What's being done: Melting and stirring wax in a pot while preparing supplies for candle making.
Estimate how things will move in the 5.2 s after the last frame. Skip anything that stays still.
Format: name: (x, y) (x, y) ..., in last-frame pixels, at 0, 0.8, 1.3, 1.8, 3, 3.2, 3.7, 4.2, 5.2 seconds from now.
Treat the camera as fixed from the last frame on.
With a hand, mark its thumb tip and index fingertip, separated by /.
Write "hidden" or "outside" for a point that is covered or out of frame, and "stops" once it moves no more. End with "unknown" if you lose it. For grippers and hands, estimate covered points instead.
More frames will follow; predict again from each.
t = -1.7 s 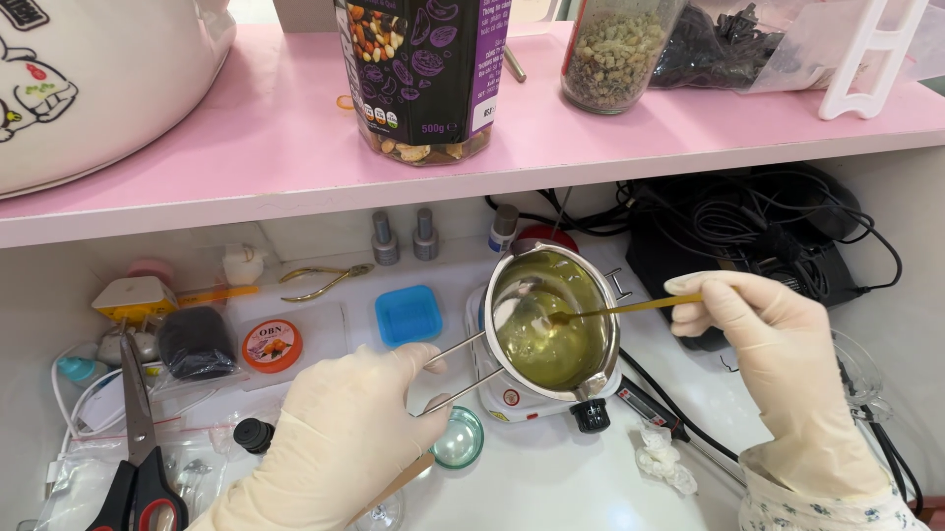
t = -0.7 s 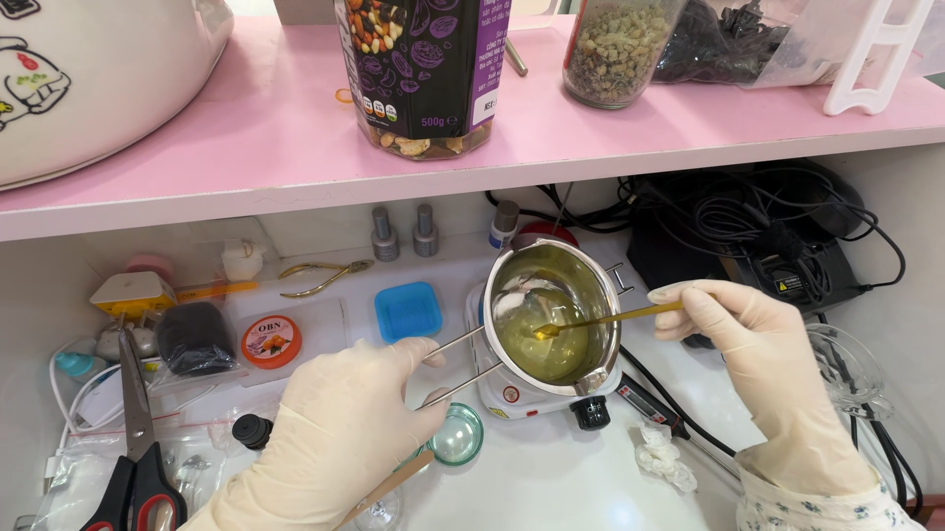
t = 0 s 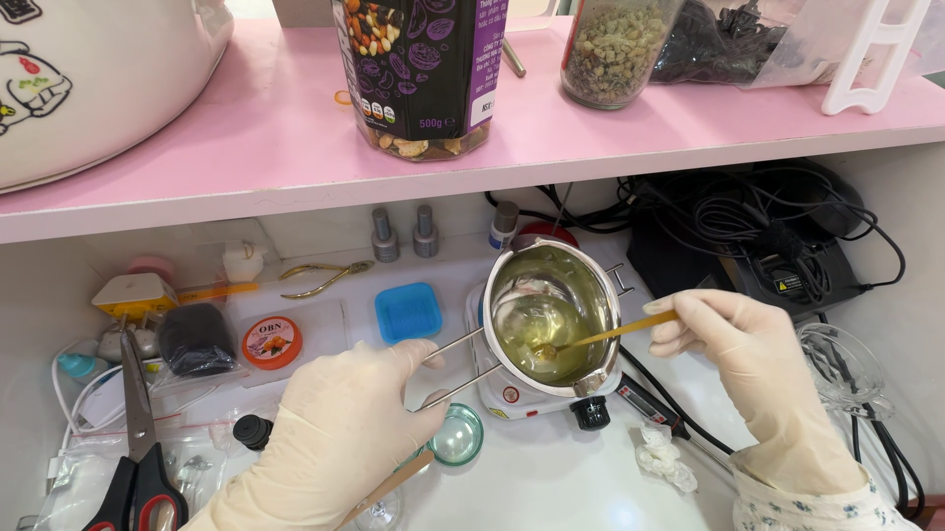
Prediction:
gold long-handled spoon: (611, 333) (617, 336) (629, 296) (631, 289) (599, 342) (610, 329) (627, 308) (630, 305) (630, 335)
right hand: (686, 302)/(660, 306) (696, 304)/(669, 307) (708, 294)/(684, 285) (698, 299)/(681, 282) (673, 314)/(645, 312) (685, 305)/(656, 297) (698, 301)/(675, 292) (702, 298)/(678, 289) (694, 304)/(663, 302)

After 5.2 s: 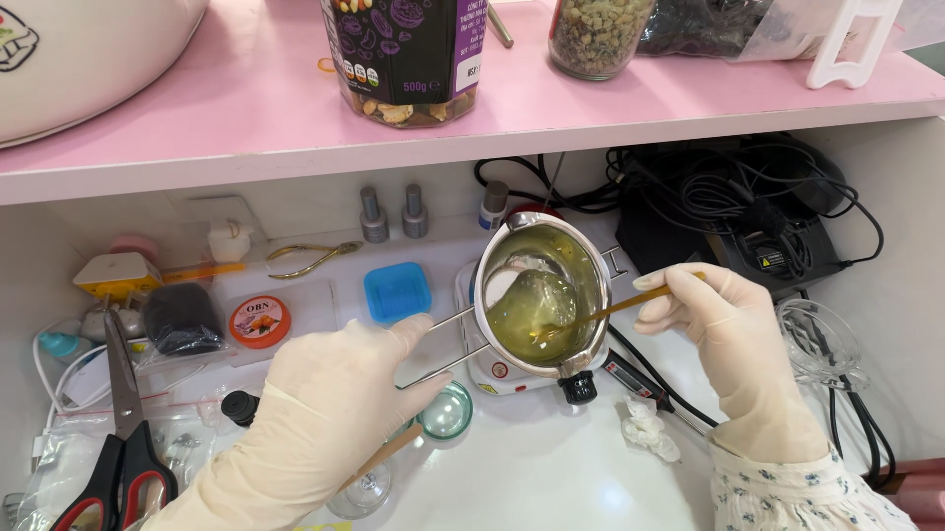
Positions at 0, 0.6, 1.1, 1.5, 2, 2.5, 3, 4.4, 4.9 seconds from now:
gold long-handled spoon: (617, 307) (611, 312) (614, 309) (615, 284) (611, 286) (614, 312) (617, 300) (594, 406) (581, 410)
left hand: (436, 382)/(423, 320) (437, 384)/(421, 319) (436, 383)/(414, 320) (440, 385)/(414, 326) (435, 378)/(405, 337) (431, 377)/(406, 332) (428, 377)/(406, 333) (430, 381)/(409, 326) (431, 383)/(411, 324)
right hand: (679, 274)/(650, 274) (670, 285)/(643, 284) (671, 289)/(647, 290) (682, 281)/(654, 277) (689, 284)/(659, 277) (689, 288)/(661, 286) (678, 301)/(663, 291) (654, 460)/(638, 433) (639, 470)/(622, 441)

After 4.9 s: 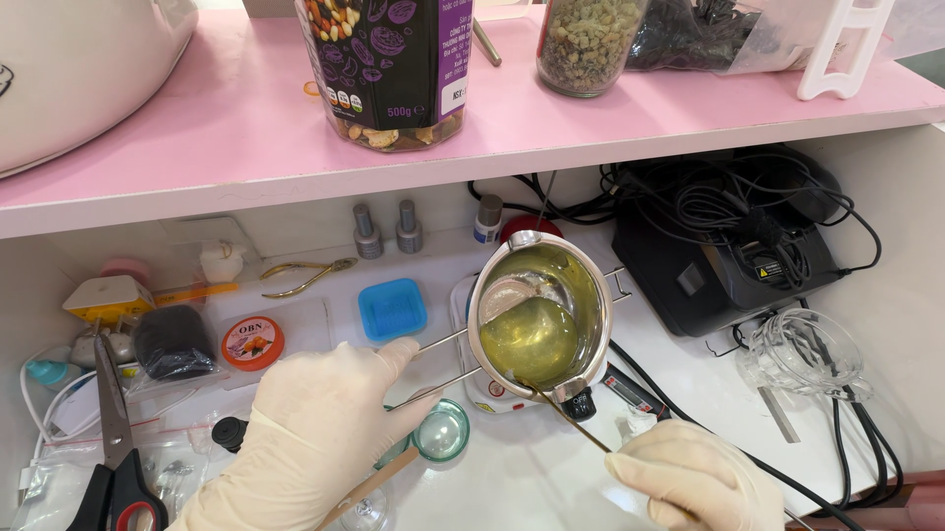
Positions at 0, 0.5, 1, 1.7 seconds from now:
gold long-handled spoon: (580, 428) (602, 388) (585, 401) (541, 432)
right hand: (640, 490)/(622, 460) (684, 415)/(671, 396) (632, 426)/(625, 412) (569, 488)/(562, 468)

